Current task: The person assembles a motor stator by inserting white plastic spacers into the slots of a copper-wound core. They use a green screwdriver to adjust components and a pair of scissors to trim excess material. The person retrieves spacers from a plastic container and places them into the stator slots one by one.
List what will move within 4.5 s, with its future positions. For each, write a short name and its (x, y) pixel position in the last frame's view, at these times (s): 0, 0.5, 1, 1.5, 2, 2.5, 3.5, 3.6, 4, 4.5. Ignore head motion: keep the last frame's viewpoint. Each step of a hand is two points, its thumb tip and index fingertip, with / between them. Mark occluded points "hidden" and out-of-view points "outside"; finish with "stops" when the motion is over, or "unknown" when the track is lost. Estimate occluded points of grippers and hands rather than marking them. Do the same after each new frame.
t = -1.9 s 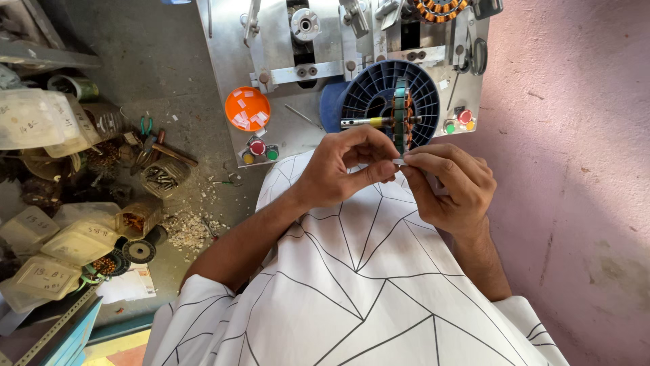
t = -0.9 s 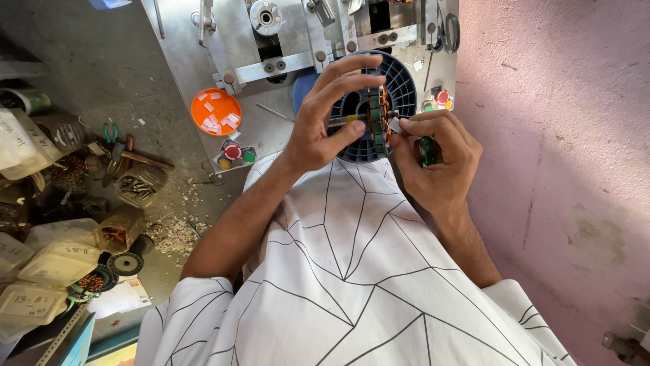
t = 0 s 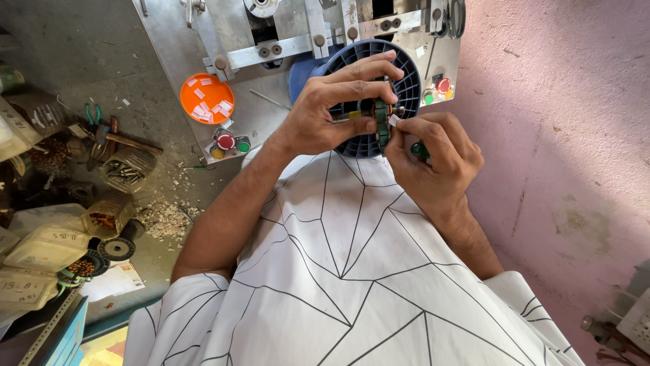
green-handled screwdriver: (419, 150) (419, 135) (437, 107) (427, 97) (479, 111) (464, 159) (479, 127) (471, 120) (450, 89) (522, 105)
left hand: (378, 132)/(392, 100) (380, 121)/(390, 101) (378, 131)/(391, 100) (375, 132)/(387, 94) (400, 161)/(402, 64) (394, 155)/(403, 83) (376, 127)/(391, 103) (376, 126)/(388, 104) (381, 126)/(394, 102) (376, 117)/(390, 82)
right hand: (398, 125)/(403, 122) (402, 125)/(399, 116) (397, 125)/(400, 111) (395, 121)/(399, 106) (479, 108)/(514, 84) (435, 144)/(508, 155) (433, 118)/(523, 106) (429, 111)/(513, 95) (415, 103)/(482, 56) (508, 98)/(568, 72)

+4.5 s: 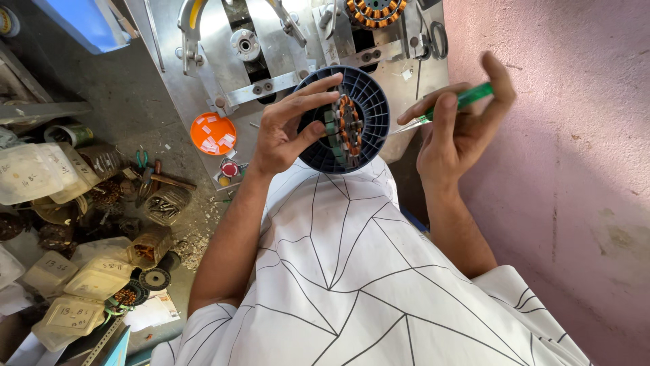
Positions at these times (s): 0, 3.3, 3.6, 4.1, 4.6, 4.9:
copper-wound stator with metal shaft: (343, 128) (341, 129) (341, 129) (348, 123) (317, 138) (306, 141)
green-handled screwdriver: (457, 103) hidden hidden hidden (461, 131) (447, 126)
right hand: (445, 98)/(490, 67) (347, 24)/outside (363, 43)/(394, 2) (419, 114)/(423, 104) (408, 116)/(422, 107) (401, 124)/(408, 102)

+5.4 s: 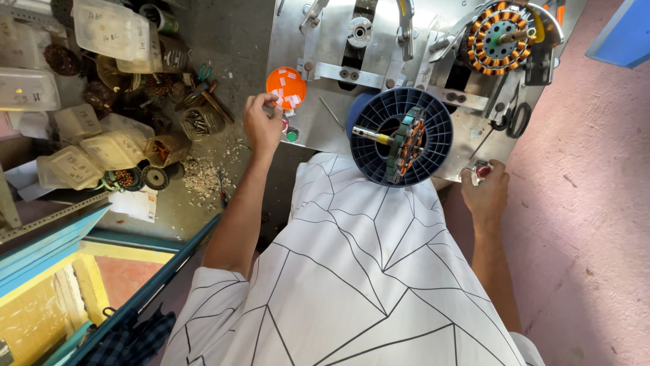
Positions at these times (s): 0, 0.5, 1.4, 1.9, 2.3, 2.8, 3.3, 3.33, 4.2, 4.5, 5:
green-handled screwdriver: (486, 201) (459, 206) (468, 199) (475, 198) (477, 204) (478, 204) (480, 202) (480, 202) (475, 209) (466, 239) (424, 232)
small white plastic spacer: hidden hidden hidden (278, 94) (282, 95) (282, 100) (280, 99) (280, 99) (281, 96) (306, 120) (387, 196)
left hand: (279, 108)/(276, 98) (284, 95)/(280, 83) (288, 97)/(284, 93) (286, 97)/(283, 94) (292, 96)/(284, 93) (291, 101)/(288, 92) (283, 96)/(286, 91) (282, 97)/(286, 91) (284, 93)/(291, 81) (337, 123)/(346, 106) (380, 195)/(407, 174)
right hand: (462, 172)/(491, 160) (447, 188)/(468, 179) (453, 174)/(470, 166) (458, 172)/(470, 165) (458, 178)/(471, 171) (460, 180)/(471, 173) (461, 177)/(471, 171) (461, 177)/(471, 171) (457, 181)/(465, 178) (437, 203)/(451, 198) (384, 196)/(395, 182)

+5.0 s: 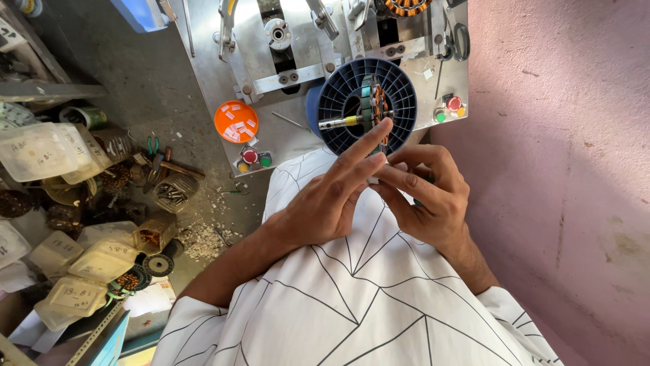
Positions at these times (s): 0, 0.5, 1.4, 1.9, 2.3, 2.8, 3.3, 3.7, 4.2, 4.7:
copper-wound stator with metal shaft: (374, 110) (374, 110) (374, 110) (374, 110) (373, 124) (379, 136) (381, 136) (380, 134) (385, 134) (390, 134)
green-handled screwdriver: (422, 195) (421, 196) (404, 178) (421, 180) (426, 171) (422, 166) (416, 163) (424, 137) (433, 110) (435, 112)
small white plastic spacer: (373, 180) (371, 174) (369, 164) (369, 159) (386, 137) (385, 132) (378, 131) hidden hidden hidden
left hand: (366, 181)/(381, 154) (364, 176)/(361, 169) (350, 167)/(355, 157) (365, 166)/(360, 153) (362, 146)/(360, 114) (368, 142)/(377, 111) (368, 132)/(375, 113) (364, 132)/(373, 109) (359, 137)/(368, 105) (362, 140)/(368, 108)
right hand: (371, 179)/(374, 162) (375, 174)/(378, 164) (368, 153)/(370, 153) (374, 158)/(380, 150) (384, 143)/(393, 135) (388, 138)/(393, 133) (386, 138)/(383, 131) (383, 134)/(382, 125) (381, 129)/(381, 116) (381, 130)/(385, 117)

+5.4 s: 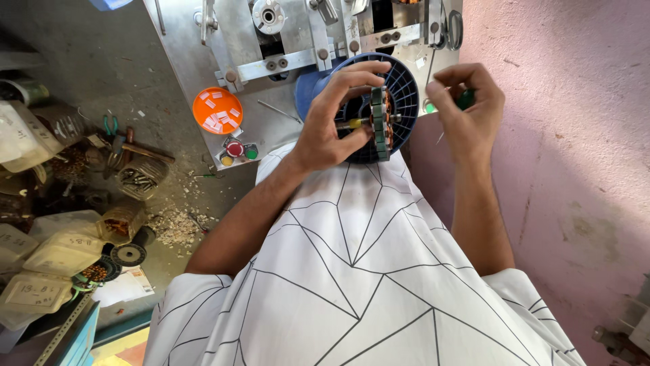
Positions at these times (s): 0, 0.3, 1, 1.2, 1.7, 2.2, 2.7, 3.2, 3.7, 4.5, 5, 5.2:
copper-wound stator with metal shaft: (381, 123) (370, 115) (345, 111) (347, 111) (334, 109) (334, 109) (381, 89) (358, 108) (349, 95) (343, 93) (336, 94) (335, 94)
green-handled screwdriver: (462, 102) (438, 74) (400, 72) (414, 77) (408, 79) stops
left hand: (365, 126)/(379, 85) (372, 126)/(363, 90) (357, 123)/(358, 111) (362, 129)/(364, 120) (356, 133)/(356, 128) (308, 131)/(309, 127) (344, 137)/(330, 105) (394, 131)/(388, 109) (357, 113)/(349, 110) (363, 129)/(362, 124) (355, 128)/(352, 124) (352, 125)/(349, 121)
right hand: (429, 91)/(437, 80) (432, 89)/(430, 62) (404, 79)/(395, 60) (413, 75)/(410, 56) (455, 53)/(457, 40) (392, 144)/(407, 92) (399, 138)/(412, 93) (402, 117)/(400, 90) (363, 130)/(378, 120) (392, 108)/(400, 108) (367, 123)/(380, 114) (357, 121)/(368, 113)

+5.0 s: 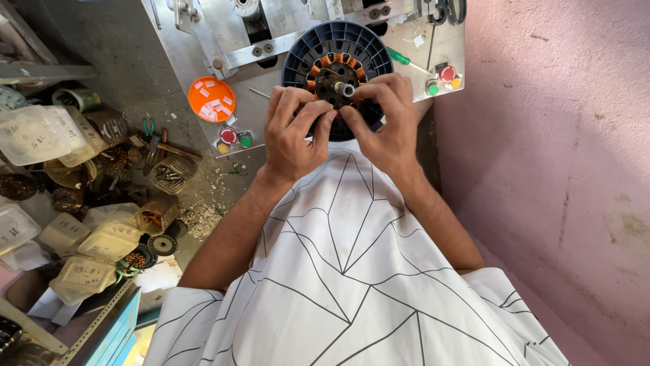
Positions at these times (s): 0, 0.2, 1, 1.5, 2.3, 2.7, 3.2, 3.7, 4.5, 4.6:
copper-wound stator with metal shaft: (337, 83) (337, 84) (341, 78) (349, 76) (354, 73) (339, 83) (317, 94) (316, 101) (325, 91) (329, 89)
left hand: (332, 111)/(327, 106) (329, 109)/(324, 104) (335, 91)/(334, 84) (348, 121)/(342, 109) (344, 120)/(343, 113) (342, 122)/(339, 117) (339, 120)/(336, 116) (325, 119)/(320, 119) (339, 139)/(343, 135) (341, 138)/(342, 132)
right hand: (348, 106)/(360, 95) (340, 105)/(349, 96) (350, 131)/(352, 136) (355, 135)/(355, 139) (347, 108)/(328, 81) (367, 105)/(360, 97) (365, 111)/(355, 93) (373, 94)/(367, 85) (343, 80)/(345, 77) (344, 83)/(347, 79)

